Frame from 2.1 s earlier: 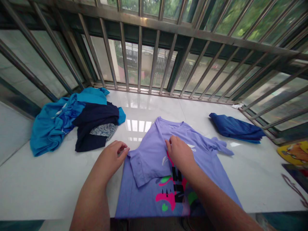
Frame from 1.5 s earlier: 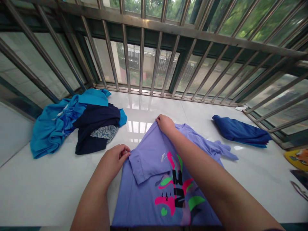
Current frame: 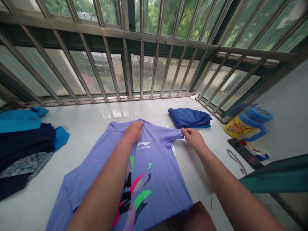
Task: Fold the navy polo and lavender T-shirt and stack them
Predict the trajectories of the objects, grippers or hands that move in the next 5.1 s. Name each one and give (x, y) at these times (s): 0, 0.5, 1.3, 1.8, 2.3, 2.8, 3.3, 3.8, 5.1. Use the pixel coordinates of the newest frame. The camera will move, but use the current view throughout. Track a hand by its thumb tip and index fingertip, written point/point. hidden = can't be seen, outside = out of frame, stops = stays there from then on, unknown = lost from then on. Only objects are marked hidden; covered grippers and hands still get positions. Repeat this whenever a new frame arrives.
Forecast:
lavender T-shirt: (136, 178) (135, 179) (134, 178) (129, 178) (129, 179) (129, 179) (129, 179) (128, 178) (127, 177)
left hand: (141, 127)/(145, 123) (140, 128)/(145, 124) (140, 127)/(142, 125) (134, 119)/(136, 119) (136, 122)/(139, 118) (143, 126)/(142, 122) (144, 128)/(144, 128) (142, 128)/(144, 127) (159, 137)/(161, 129)
right hand: (181, 128)/(182, 136) (175, 133)/(176, 133) (177, 128)/(177, 133) (146, 181)/(144, 174) (167, 155)/(164, 151) (169, 151)/(167, 148) (170, 148)/(167, 147) (166, 171)/(165, 170) (173, 147)/(169, 147)

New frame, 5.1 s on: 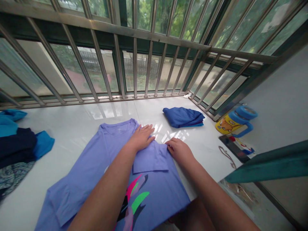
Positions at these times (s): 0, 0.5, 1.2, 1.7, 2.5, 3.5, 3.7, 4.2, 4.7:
left hand: (154, 137)/(156, 129) (160, 139)/(160, 135) (161, 145)/(159, 145) (160, 145)/(160, 146) (160, 140)/(159, 138) (152, 138)/(148, 139) (172, 170)/(164, 161) (155, 141)/(150, 146) (158, 158)/(151, 155)
right hand: (168, 146)/(165, 146) (168, 146)/(166, 147) (169, 146)/(169, 149) (163, 145)/(164, 153) (167, 144)/(167, 150) (170, 156)/(166, 153) (170, 152)/(169, 152) (167, 148)/(167, 147) (168, 147)/(165, 147)

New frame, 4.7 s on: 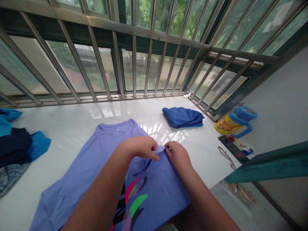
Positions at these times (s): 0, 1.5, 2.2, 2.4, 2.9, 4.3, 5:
left hand: (158, 159)/(150, 156) (143, 125)/(137, 117) (99, 142)/(106, 136) (123, 127)/(130, 125) unknown
right hand: (167, 148)/(165, 148) (154, 159)/(157, 143) (144, 135)/(148, 133) (135, 125)/(141, 125) (137, 127)/(140, 127) (136, 125)/(137, 127) (136, 119)/(137, 120)

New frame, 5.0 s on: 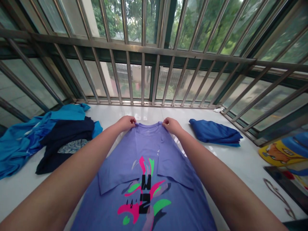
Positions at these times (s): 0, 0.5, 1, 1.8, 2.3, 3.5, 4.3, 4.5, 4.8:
lavender T-shirt: (146, 180) (146, 191) (145, 188) (146, 197) (146, 195) (147, 196) (147, 196) (149, 193) (151, 186)
left hand: (136, 126)/(135, 126) (121, 156)/(129, 152) (125, 144)/(127, 138) (99, 195)/(113, 190) (134, 179)/(135, 160) (105, 166)/(108, 160) (111, 167)/(111, 161) (116, 158)/(111, 156) (117, 137)/(117, 137)
right hand: (164, 125)/(164, 125) (175, 159)/(171, 157) (169, 149)/(167, 141) (192, 194)/(181, 190) (165, 174)/(164, 157) (196, 158)/(191, 157) (185, 161)/(182, 152) (185, 156)/(184, 154) (191, 140)/(187, 138)

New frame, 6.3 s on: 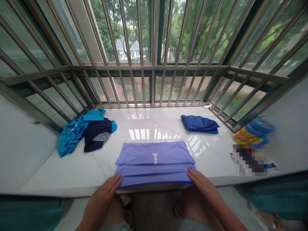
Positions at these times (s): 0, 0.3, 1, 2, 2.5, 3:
lavender T-shirt: (155, 164) (156, 159) hidden (150, 165) (180, 123) (195, 121)
left hand: (113, 194)/(124, 181) (120, 164)/(121, 165) (121, 154)/(120, 155) (121, 156)/(122, 156) stops
right hand: (199, 184)/(185, 176) (192, 159)/(189, 160) unknown

